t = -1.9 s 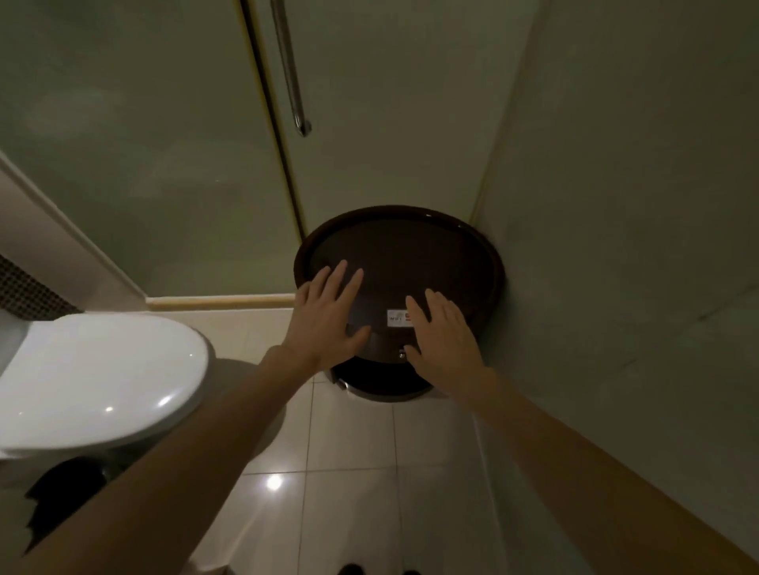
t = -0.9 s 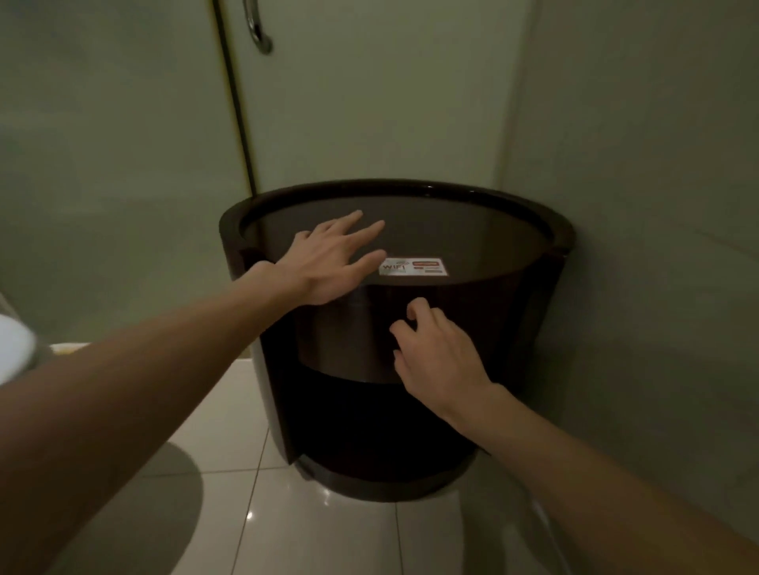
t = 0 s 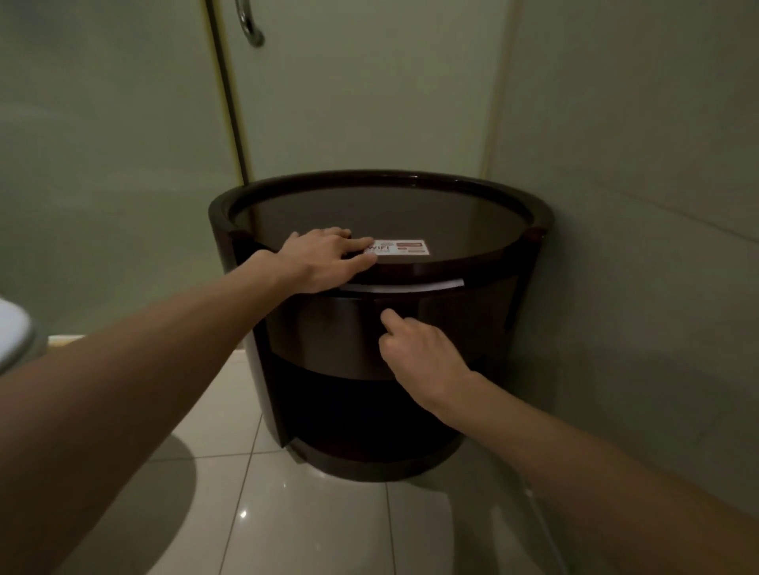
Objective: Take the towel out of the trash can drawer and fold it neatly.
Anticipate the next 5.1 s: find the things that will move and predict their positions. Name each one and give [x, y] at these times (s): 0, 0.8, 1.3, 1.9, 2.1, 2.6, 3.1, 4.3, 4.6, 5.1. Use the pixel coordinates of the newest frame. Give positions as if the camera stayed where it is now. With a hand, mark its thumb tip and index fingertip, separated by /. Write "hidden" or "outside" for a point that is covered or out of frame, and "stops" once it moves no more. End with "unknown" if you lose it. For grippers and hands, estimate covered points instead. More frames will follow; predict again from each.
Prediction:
dark curved wooden drawer: [374, 330] [385, 386] [388, 394] [389, 426] [391, 442] [390, 465] [394, 473] [391, 460] stops
white folded towel: [403, 286] [403, 286] [403, 286] [403, 286] [403, 286] [403, 286] [403, 286] [404, 365] stops
left hand: [375, 252]/[369, 235] [375, 254]/[366, 240] [377, 254]/[368, 240] [377, 254]/[368, 239] [377, 253]/[368, 239] [376, 253]/[367, 239] [374, 253]/[368, 240] [374, 253]/[369, 239] [375, 258]/[380, 232] [398, 417]/[404, 351]
right hand: [396, 357]/[388, 353] [411, 455]/[403, 452] [413, 478]/[406, 471] [435, 541]/[433, 544] [433, 573]/outside outside [399, 549]/outside [395, 409]/[368, 336] [396, 417]/[369, 338] [421, 418]/[404, 355]

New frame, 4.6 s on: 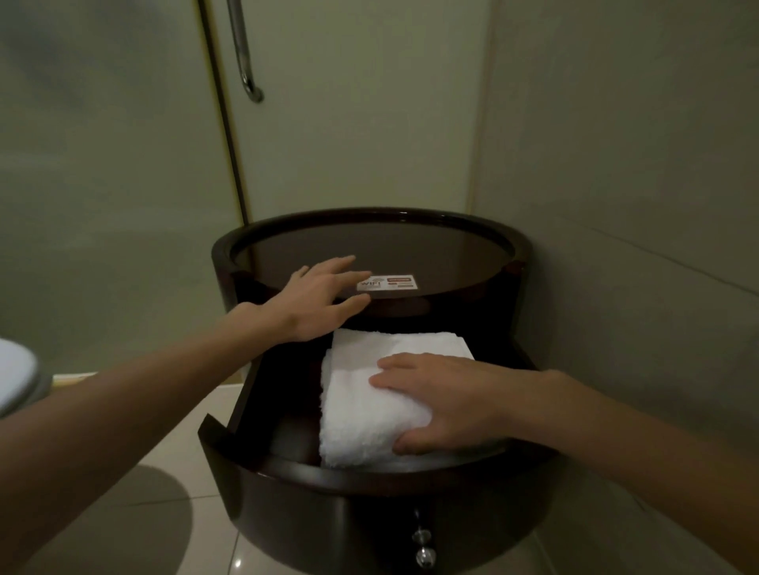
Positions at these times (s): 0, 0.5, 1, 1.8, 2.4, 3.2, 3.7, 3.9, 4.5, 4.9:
white folded towel: [397, 394] [395, 399] [411, 361] [382, 168] [374, 249] [375, 265] stops
white folded towel: hidden hidden [397, 357] [397, 357] [397, 357] [397, 357] [397, 357] [397, 357] [409, 408] [388, 358]
left hand: [366, 294]/[371, 270] [388, 444]/[394, 381] [391, 376]/[407, 341] [357, 157]/[358, 121] [358, 275]/[366, 247] [374, 256]/[375, 237] [383, 342]/[401, 326] [397, 436]/[416, 402] [385, 427]/[414, 402] [381, 349]/[402, 331]
right hand: [388, 445]/[362, 370] [411, 445]/[394, 385] [414, 366]/[398, 338] [399, 143]/[400, 122] [395, 268]/[383, 238] [382, 258]/[385, 237] [397, 333]/[393, 324] [413, 397]/[407, 381] [412, 410]/[405, 383] [425, 373]/[423, 344]

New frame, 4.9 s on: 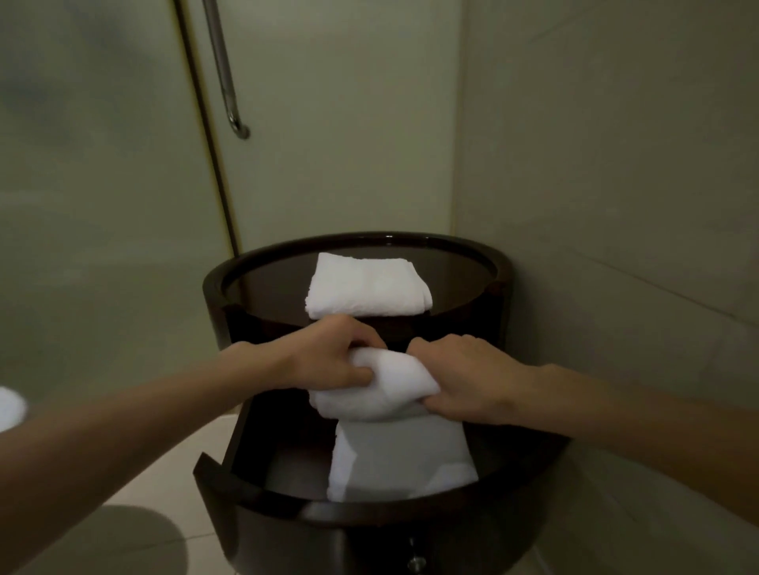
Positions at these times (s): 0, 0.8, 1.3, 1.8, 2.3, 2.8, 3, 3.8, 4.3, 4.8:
white folded towel: [379, 382] [370, 199] [364, 233] [367, 262] [362, 268] [377, 271] stops
white folded towel: [401, 460] [401, 460] [401, 460] [401, 460] [401, 460] [401, 460] [401, 460] [415, 409] [417, 359] [387, 179]
left hand: [370, 375]/[391, 356] [349, 156]/[354, 126] [337, 236]/[349, 200] [370, 246]/[367, 219] [375, 268]/[376, 241] [370, 335]/[367, 336] [385, 432]/[390, 410] [384, 426]/[406, 414] [396, 360]/[410, 317] [367, 161]/[374, 131]
right hand: [415, 396]/[411, 368] [396, 155]/[409, 137] [392, 240]/[381, 217] [372, 249]/[371, 230] [379, 264]/[378, 240] [391, 336]/[385, 320] [412, 417]/[400, 392] [418, 470]/[407, 409] [426, 343]/[431, 339] [412, 157]/[409, 151]

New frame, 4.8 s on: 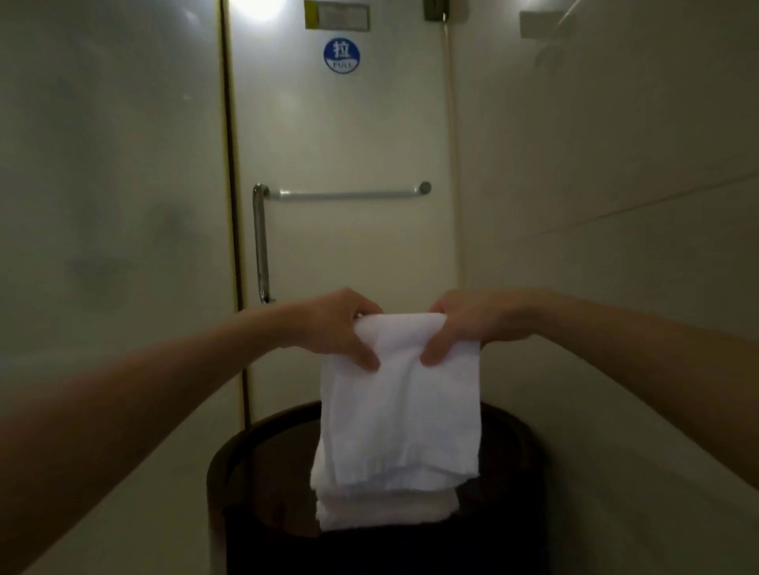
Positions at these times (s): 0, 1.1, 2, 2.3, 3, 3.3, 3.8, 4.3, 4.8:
white folded towel: [401, 397] [378, 433] [382, 425] stops
left hand: [381, 365]/[387, 339] [388, 447]/[380, 386] [402, 484]/[394, 407] [406, 514]/[405, 433] [408, 570]/[411, 494] [407, 569]/[411, 499] [409, 556]/[407, 510] [411, 551]/[410, 493] [406, 574]/[405, 494]
right hand: [423, 360]/[419, 352] [388, 438]/[383, 386] [391, 474]/[390, 414] outside/[398, 509] outside outside outside outside/[403, 538] outside/[402, 524]

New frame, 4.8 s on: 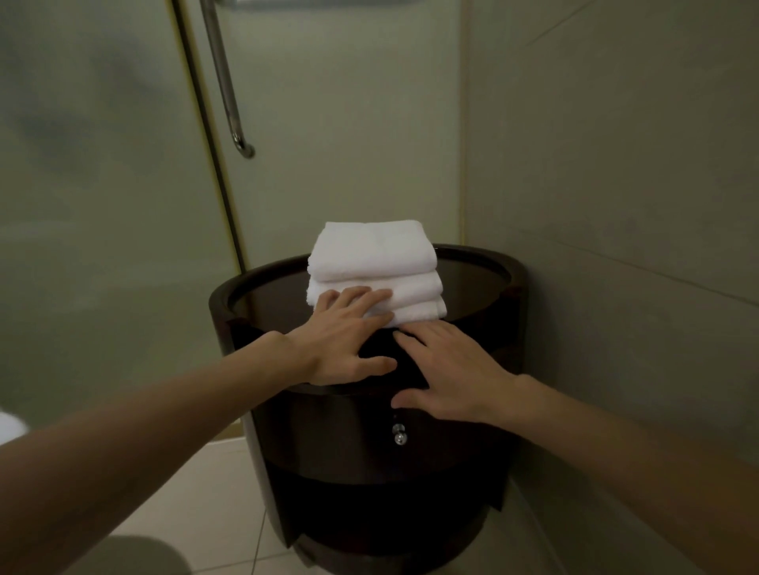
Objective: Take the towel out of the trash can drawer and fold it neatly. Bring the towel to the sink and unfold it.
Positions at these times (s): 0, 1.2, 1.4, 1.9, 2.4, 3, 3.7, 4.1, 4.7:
dark curved wooden drawer: [379, 417] [370, 397] [372, 396] [370, 386] stops
white folded towel: [403, 313] [403, 313] [403, 313] [403, 313] [403, 313] [364, 285] [305, 4] outside hidden
white folded towel: [391, 288] [391, 288] [391, 288] [391, 288] [391, 288] [364, 261] outside outside hidden
white folded towel: [374, 251] [374, 251] [374, 251] [374, 251] [374, 251] [362, 237] outside outside hidden
left hand: [395, 361]/[396, 310] [365, 389]/[391, 312] [368, 389]/[392, 312] [368, 329]/[377, 262] [368, 330]/[374, 242] [356, 289]/[354, 224] [295, 28]/outside outside unknown
right hand: [387, 400]/[393, 333] [388, 369]/[400, 341] [387, 367]/[400, 343] [413, 336]/[403, 293] [409, 312]/[386, 241] [376, 283]/[366, 225] [325, 35]/outside outside unknown

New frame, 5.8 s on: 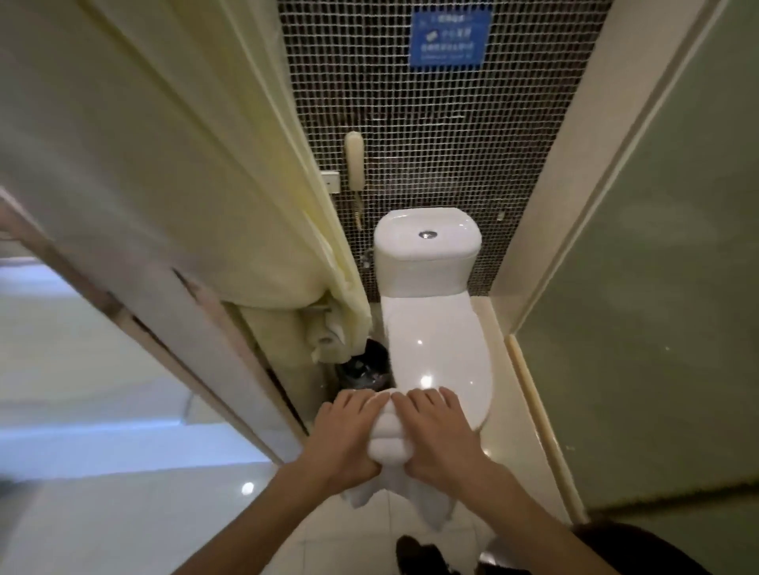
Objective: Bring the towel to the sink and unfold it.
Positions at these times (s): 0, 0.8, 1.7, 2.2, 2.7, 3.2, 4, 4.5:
white folded towel: [391, 472] outside outside outside outside outside outside outside
white folded towel: [389, 449] outside outside outside outside outside outside outside
white folded towel: [389, 418] outside outside outside outside outside outside outside
left hand: [389, 448]/[388, 385] outside outside outside outside outside outside outside
right hand: [401, 449]/[391, 397] outside outside outside outside outside outside outside

